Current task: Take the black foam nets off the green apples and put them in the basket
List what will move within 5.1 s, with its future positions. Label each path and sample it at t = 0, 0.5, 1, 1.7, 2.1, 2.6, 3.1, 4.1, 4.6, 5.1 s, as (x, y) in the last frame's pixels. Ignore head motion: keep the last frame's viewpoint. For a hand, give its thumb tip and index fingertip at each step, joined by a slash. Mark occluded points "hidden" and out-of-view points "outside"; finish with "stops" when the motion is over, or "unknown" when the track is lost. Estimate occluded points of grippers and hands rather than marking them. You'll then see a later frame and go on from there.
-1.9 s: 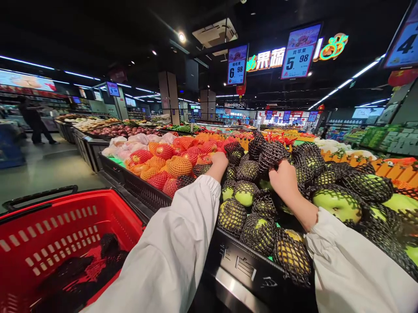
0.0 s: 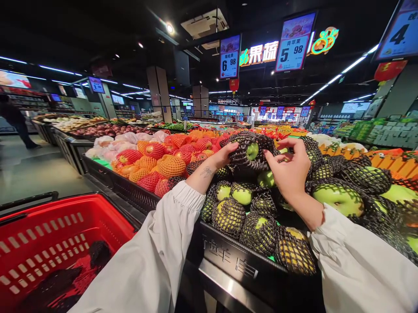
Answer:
bunch of black foam nets: hidden hidden hidden hidden hidden (263, 154) (263, 153) (259, 140) (304, 129) outside
green apple: (248, 154) (250, 161) (240, 156) (246, 160) (218, 126) (206, 134) (212, 147) (215, 138) (222, 159) hidden
right hand: (266, 152)/(274, 145) (273, 150)/(267, 142) (255, 168)/(257, 147) (263, 154)/(260, 148) (253, 157)/(261, 143) (246, 169)/(254, 147) (245, 171)/(253, 148) (250, 161)/(256, 141) (269, 152)/(306, 125) outside

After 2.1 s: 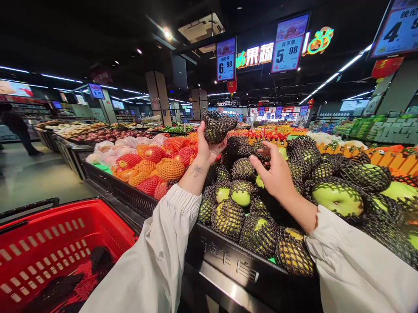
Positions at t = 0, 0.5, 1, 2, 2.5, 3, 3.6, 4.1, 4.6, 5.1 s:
bunch of black foam nets: hidden (261, 154) (261, 153) (256, 141) (301, 129) outside (405, 152) (407, 155) (406, 155) (415, 153)
green apple: (215, 128) (205, 136) (210, 149) (214, 140) (221, 161) hidden hidden hidden hidden hidden
left hand: (204, 121)/(222, 127) (218, 139)/(194, 127) (215, 159)/(208, 144) (224, 148)/(211, 134) (221, 170)/(223, 156) (234, 154)/(238, 148) (248, 181)/(251, 159) (223, 164)/(224, 142) (245, 164)/(244, 159) (254, 170)/(252, 163)
right hand: (251, 158)/(258, 144) (244, 170)/(252, 147) (244, 172)/(251, 149) (248, 162)/(253, 141) (267, 152)/(302, 124) outside (396, 147)/(415, 148) (410, 151)/outside (402, 148)/(417, 147) (404, 147)/(415, 148)

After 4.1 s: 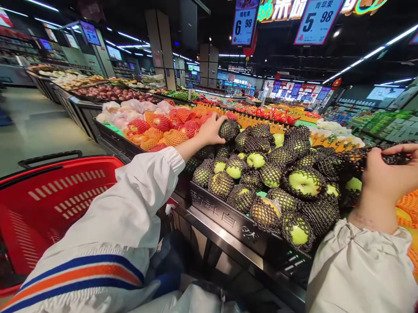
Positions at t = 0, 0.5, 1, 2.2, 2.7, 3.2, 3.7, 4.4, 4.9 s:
bunch of black foam nets: (371, 158) (371, 158) (377, 158) (385, 156) (410, 210) outside (371, 195) (300, 193) (304, 192)
left hand: (224, 142)/(228, 121) (243, 145)/(243, 140) (250, 151)/(250, 145) (257, 136)/(260, 131) (274, 129)/(273, 119) (249, 147)/(245, 146) (271, 129)/(251, 128) (276, 133)/(268, 120) (272, 141)/(271, 136)

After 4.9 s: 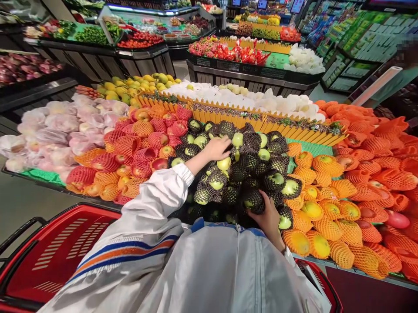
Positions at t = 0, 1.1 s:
bunch of black foam nets: (253, 203) (272, 211)
yellow-green apple: (224, 163) (210, 175)
left hand: (229, 153)/(229, 143) (201, 174)/(212, 174)
right hand: (249, 208)/(260, 191) (261, 207)/(279, 186)

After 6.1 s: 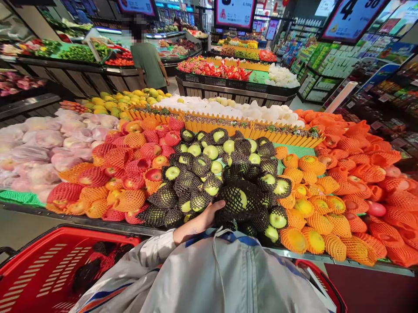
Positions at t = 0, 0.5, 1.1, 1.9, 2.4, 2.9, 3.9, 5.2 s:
yellow-green apple: hidden (241, 214) (251, 207) hidden hidden hidden hidden hidden
large green apple: hidden hidden hidden hidden hidden (265, 132) (243, 225) (222, 197)
black foam net: hidden hidden hidden hidden hidden hidden (220, 205) (236, 217)

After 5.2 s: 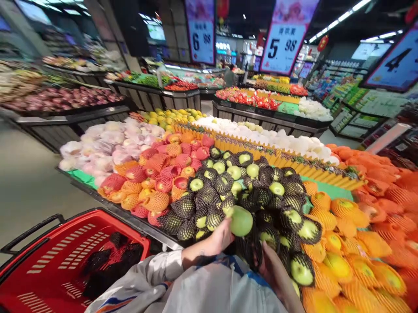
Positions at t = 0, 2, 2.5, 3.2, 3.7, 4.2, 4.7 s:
large green apple: (240, 221) (246, 237) (241, 221) (246, 228) (248, 234) (243, 232) (240, 232)
black foam net: (251, 248) (254, 236) (243, 221) (244, 228) (249, 235) (242, 231) (236, 230)
left hand: (231, 216)/(245, 215) (244, 248)/(248, 224) (230, 212)/(253, 225) (237, 219)/(256, 228) (237, 226)/(254, 226) (239, 232)/(243, 219) (230, 225)/(237, 222)
right hand: (263, 243)/(256, 241) (256, 244)/(258, 232) (247, 242)/(250, 235) (248, 245)/(241, 244) (247, 246)/(262, 226) (248, 247)/(252, 225) (251, 232)/(252, 222)

